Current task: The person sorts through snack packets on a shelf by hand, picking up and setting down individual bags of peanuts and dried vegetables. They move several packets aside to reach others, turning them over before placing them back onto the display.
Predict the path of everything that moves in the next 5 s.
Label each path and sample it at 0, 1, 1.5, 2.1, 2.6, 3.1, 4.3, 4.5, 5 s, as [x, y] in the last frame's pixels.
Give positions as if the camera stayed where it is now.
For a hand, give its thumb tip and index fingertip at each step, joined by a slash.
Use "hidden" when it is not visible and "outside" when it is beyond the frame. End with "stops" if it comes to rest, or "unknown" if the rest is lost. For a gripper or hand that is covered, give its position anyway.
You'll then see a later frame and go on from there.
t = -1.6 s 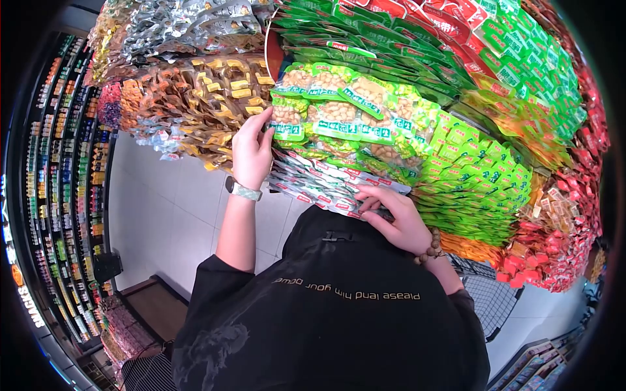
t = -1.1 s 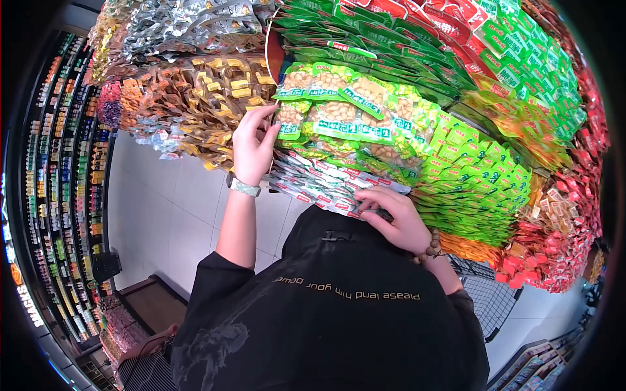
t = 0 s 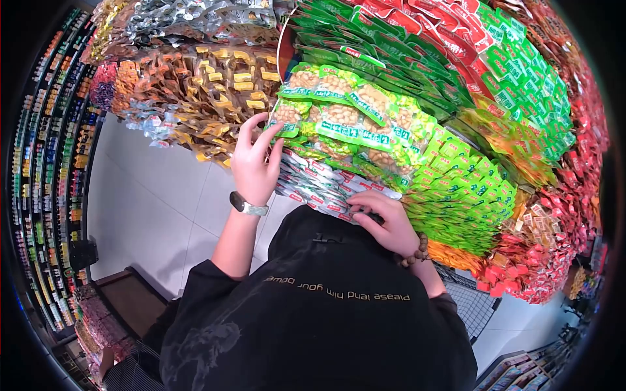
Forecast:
left hand: [276, 141]/[278, 123] [348, 229]/[344, 227] [362, 222]/[373, 201] [360, 218]/[374, 201] [360, 218]/[374, 203] [386, 260]/[396, 242] [399, 244]/[400, 246] [419, 238]/[424, 233] [425, 227]/[429, 220]
right hand: [356, 218]/[351, 204] [399, 240]/[399, 225] [432, 257]/[467, 244] [429, 253]/[461, 239] [433, 265]/[442, 256] [436, 269]/[439, 262] [457, 279]/[445, 264] [463, 262]/[447, 252] [467, 247]/[457, 231]

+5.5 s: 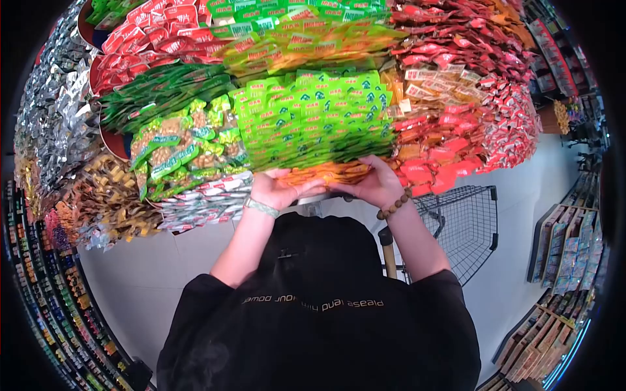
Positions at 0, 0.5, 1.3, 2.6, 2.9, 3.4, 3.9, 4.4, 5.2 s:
stack of orange snack packets: [326, 175] [330, 175] [330, 177] [336, 183] stops
left hand: [285, 165]/[308, 165] [286, 167]/[307, 166] [287, 167]/[308, 164] [281, 211]/[292, 200] [290, 209]/[296, 195] [320, 199]/[322, 185] [331, 197]/[332, 187] [330, 194]/[327, 188] [280, 190]/[281, 187]
right hand: [360, 158]/[345, 154] [367, 157]/[342, 174] [361, 170]/[345, 173] [365, 187]/[355, 185] [366, 187]/[353, 182] [370, 188]/[354, 188] [368, 196]/[365, 183] [365, 198]/[364, 183] [358, 193]/[356, 182]

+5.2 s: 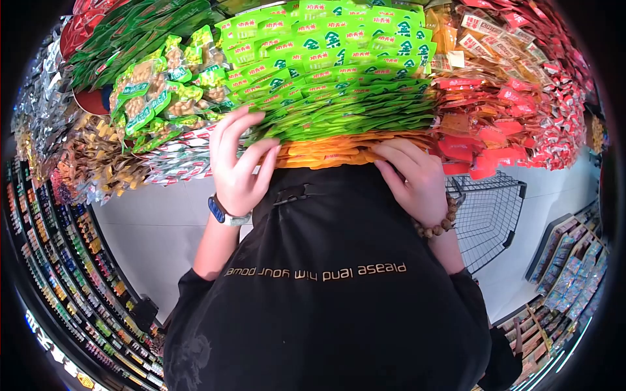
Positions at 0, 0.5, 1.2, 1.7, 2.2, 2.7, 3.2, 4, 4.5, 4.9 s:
left hand: [273, 147]/[272, 143] [257, 156]/[254, 147] [255, 127]/[216, 95] [263, 117]/[232, 80] [272, 117]/[276, 97] [275, 109]/[290, 88] [265, 118]/[294, 89] [294, 114]/[295, 90] [322, 107]/[320, 79] [320, 110]/[318, 75]
right hand: [377, 163]/[377, 147] [355, 175]/[354, 151] [349, 152]/[344, 130] [337, 153]/[322, 121] [344, 147]/[334, 121] [340, 150]/[328, 124] [359, 123]/[360, 85] [340, 127]/[339, 95] [377, 87]/[381, 71] [377, 85]/[378, 79]

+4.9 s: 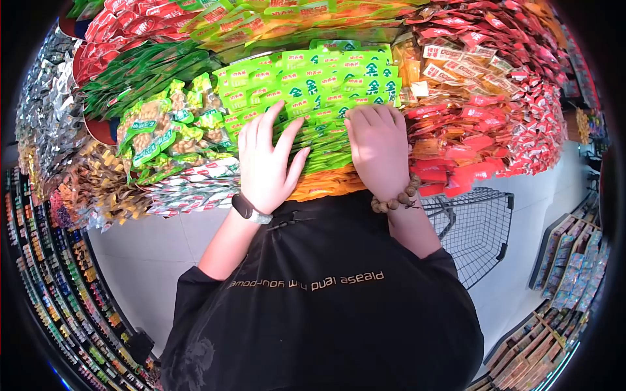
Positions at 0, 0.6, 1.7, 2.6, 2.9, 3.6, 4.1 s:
left hand: [303, 149]/[299, 119] [305, 141]/[296, 99] [268, 143]/[265, 117] [262, 121]/[263, 106] [282, 127]/[283, 101] [327, 125]/[323, 106] [323, 131]/[328, 120]
right hand: [350, 123]/[350, 117] [354, 117]/[356, 101] [344, 116]/[339, 102] [351, 93]/[347, 88] [351, 95]/[345, 91] [361, 86]/[356, 81] [338, 98]/[343, 99]

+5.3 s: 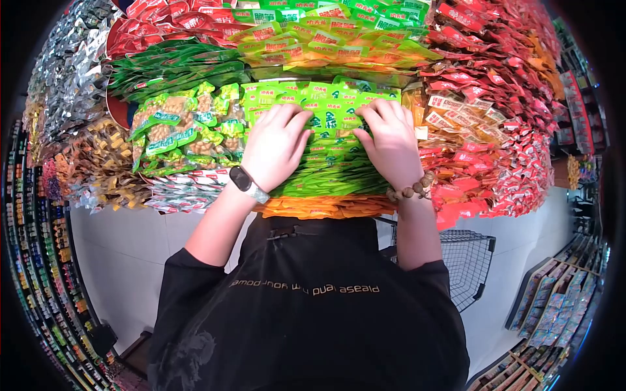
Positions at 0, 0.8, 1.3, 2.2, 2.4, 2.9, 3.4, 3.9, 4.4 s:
left hand: [306, 131]/[308, 115] [317, 130]/[320, 118] [336, 140]/[346, 123] [340, 143]/[363, 131] [343, 140]/[356, 122] [274, 113]/[281, 94] [271, 120]/[280, 114] [242, 122]/[254, 110] [251, 121]/[259, 112]
right hand: [359, 128]/[362, 112] [359, 129]/[362, 131] [393, 124]/[383, 111] [381, 141]/[377, 121] [362, 130]/[361, 120] [364, 133]/[366, 132] [347, 119]/[345, 107] [345, 129]/[337, 120] [320, 108]/[318, 104]

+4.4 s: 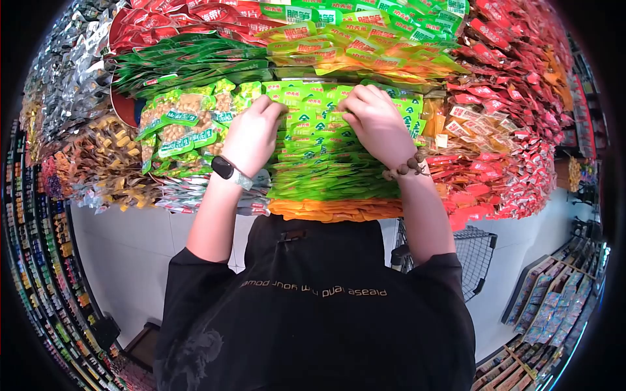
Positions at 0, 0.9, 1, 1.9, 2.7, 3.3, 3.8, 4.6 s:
left hand: [275, 122]/[283, 113] [298, 117]/[307, 107] [326, 123]/[332, 110] [393, 119]/[389, 110] [388, 134]/[382, 134] [392, 137]/[379, 132] [382, 132]/[374, 129] [379, 132]/[374, 129]
right hand: [348, 113]/[346, 109] [400, 172]/[401, 159] [401, 203]/[403, 191] [381, 261]/[409, 238] [378, 261]/[400, 240] [371, 252]/[399, 229] [373, 254]/[396, 231] [376, 256]/[396, 231]

